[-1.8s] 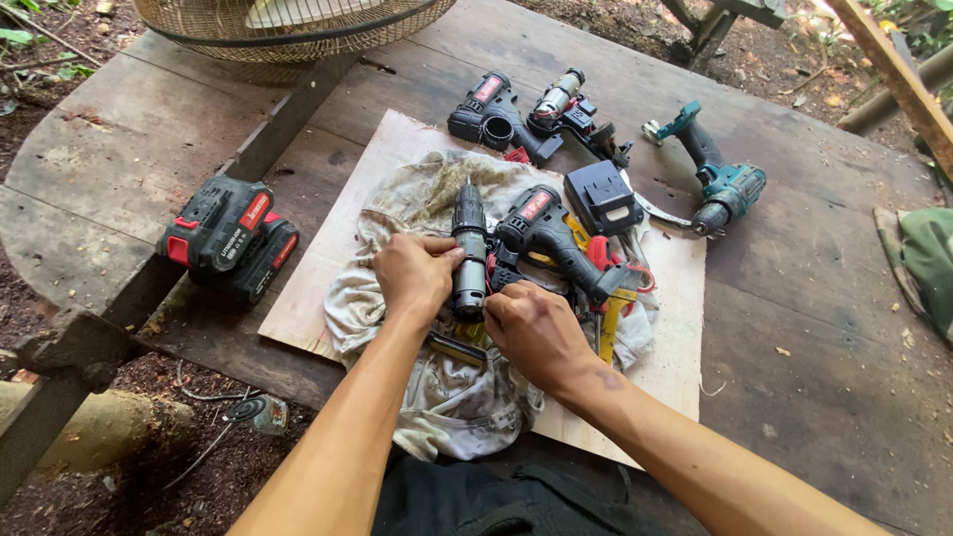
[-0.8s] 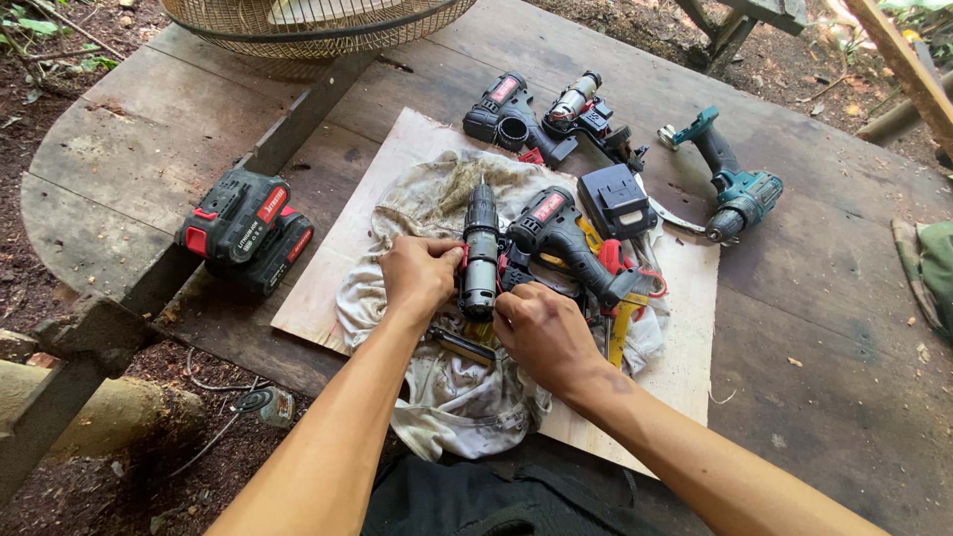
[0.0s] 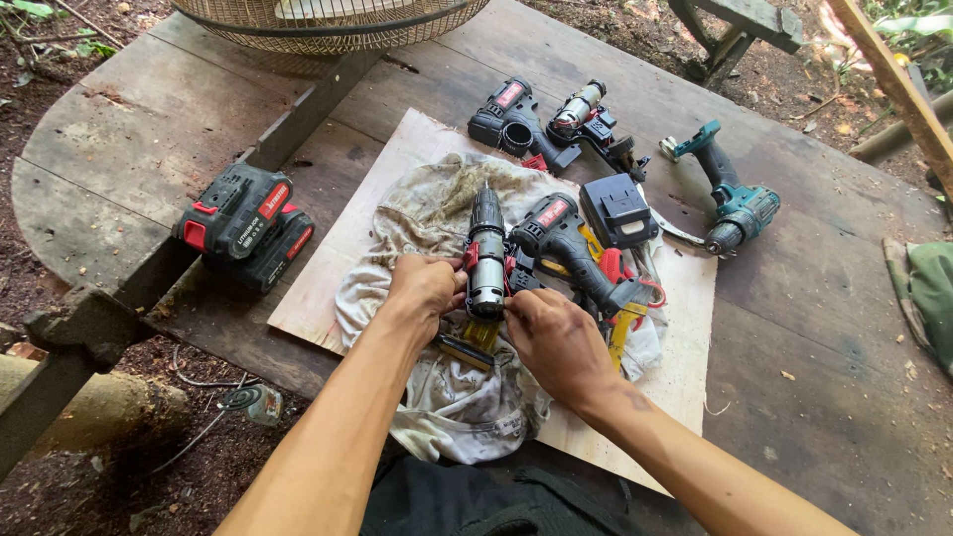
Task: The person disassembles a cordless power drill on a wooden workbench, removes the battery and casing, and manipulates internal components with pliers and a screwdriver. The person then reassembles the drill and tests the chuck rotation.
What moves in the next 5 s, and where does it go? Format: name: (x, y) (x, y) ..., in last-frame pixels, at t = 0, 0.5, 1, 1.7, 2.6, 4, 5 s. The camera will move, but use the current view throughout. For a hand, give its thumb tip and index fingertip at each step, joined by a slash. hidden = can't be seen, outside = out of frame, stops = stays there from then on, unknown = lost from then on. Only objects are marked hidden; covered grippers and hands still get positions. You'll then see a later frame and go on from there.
black drill casing half with red label: (564, 240) (564, 240) (564, 240) (564, 240) (564, 240) (564, 240) (536, 274)
left hand: (461, 275)/(466, 265) (462, 277)/(472, 258) (468, 267)/(472, 270) (490, 296)/(466, 278) (489, 303)/(464, 289) (489, 305)/(464, 286) (454, 271)/(456, 271)
right hand: (510, 316)/(512, 308) (516, 307)/(519, 300) (511, 321)/(511, 309) (510, 315)/(510, 306) (510, 323)/(510, 313) (629, 227)/(651, 212) (550, 310)/(565, 263)

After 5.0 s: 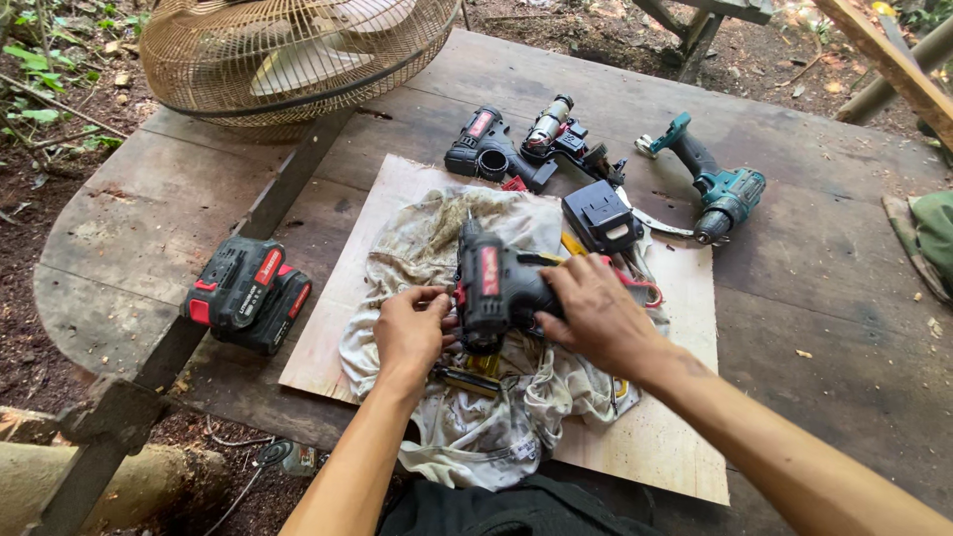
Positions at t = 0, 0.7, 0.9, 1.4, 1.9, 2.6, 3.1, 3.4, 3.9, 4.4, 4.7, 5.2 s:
black drill casing half with red label: (520, 289) (508, 299) (510, 299) (509, 300) (508, 301) (510, 302) (510, 301) (510, 302) (594, 256) (590, 278) stops
opened drill body with exposed motor and chuck: (465, 283) (465, 279) (466, 280) (465, 281) (465, 281) (467, 283) (467, 283) (467, 284) (482, 295) (483, 295) (481, 295) (482, 305)
left hand: (443, 298)/(447, 296) (456, 289)/(455, 287) (466, 291)/(453, 289) (475, 297)/(455, 287) (474, 297)/(447, 290) (455, 300)/(458, 296) (435, 304)/(456, 291) (447, 300)/(454, 296) (460, 297)/(451, 298) (466, 308)/(456, 288) (461, 305)/(458, 283) (465, 300)/(460, 297)
right hand: (540, 321)/(547, 273) (533, 335)/(537, 286) (532, 335)/(537, 284) (530, 337)/(535, 282) (515, 351)/(526, 272) (528, 327)/(527, 268) (533, 329)/(531, 265) (526, 334)/(530, 265) (587, 286)/(618, 225) (510, 310)/(517, 270) (485, 328)/(489, 277) (484, 333)/(493, 289)

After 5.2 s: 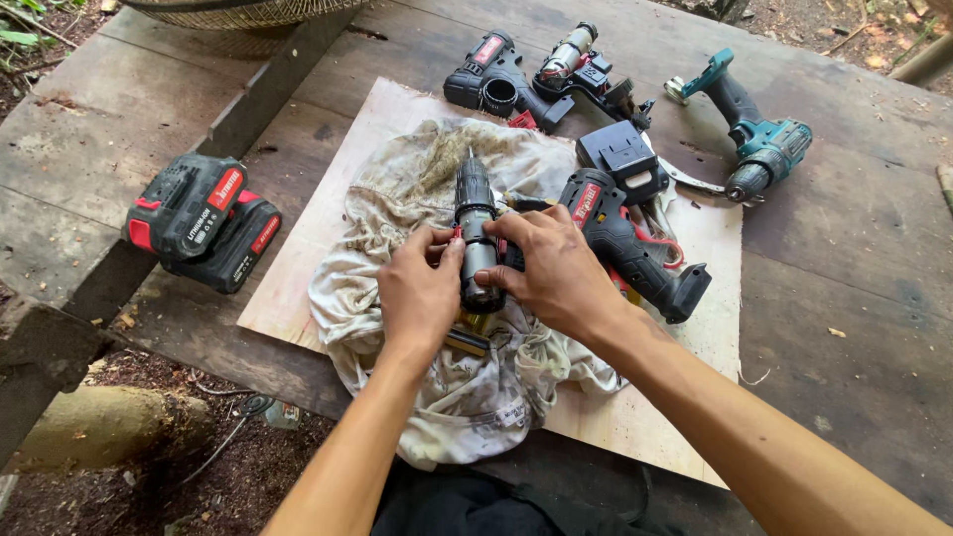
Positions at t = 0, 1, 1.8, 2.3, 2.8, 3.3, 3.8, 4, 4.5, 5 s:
left hand: (458, 241)/(452, 239) (447, 234)/(447, 242) (439, 237)/(448, 237) (448, 256)/(447, 230) (455, 270)/(447, 229) stops
right hand: (481, 279)/(492, 228) (474, 285)/(479, 235) (490, 282)/(482, 218) (504, 301)/(509, 289) (499, 308)/(507, 304) (501, 308)/(503, 300) (497, 298)/(502, 296) (497, 296)/(500, 294) (497, 295)/(497, 301) (507, 266)/(525, 245)

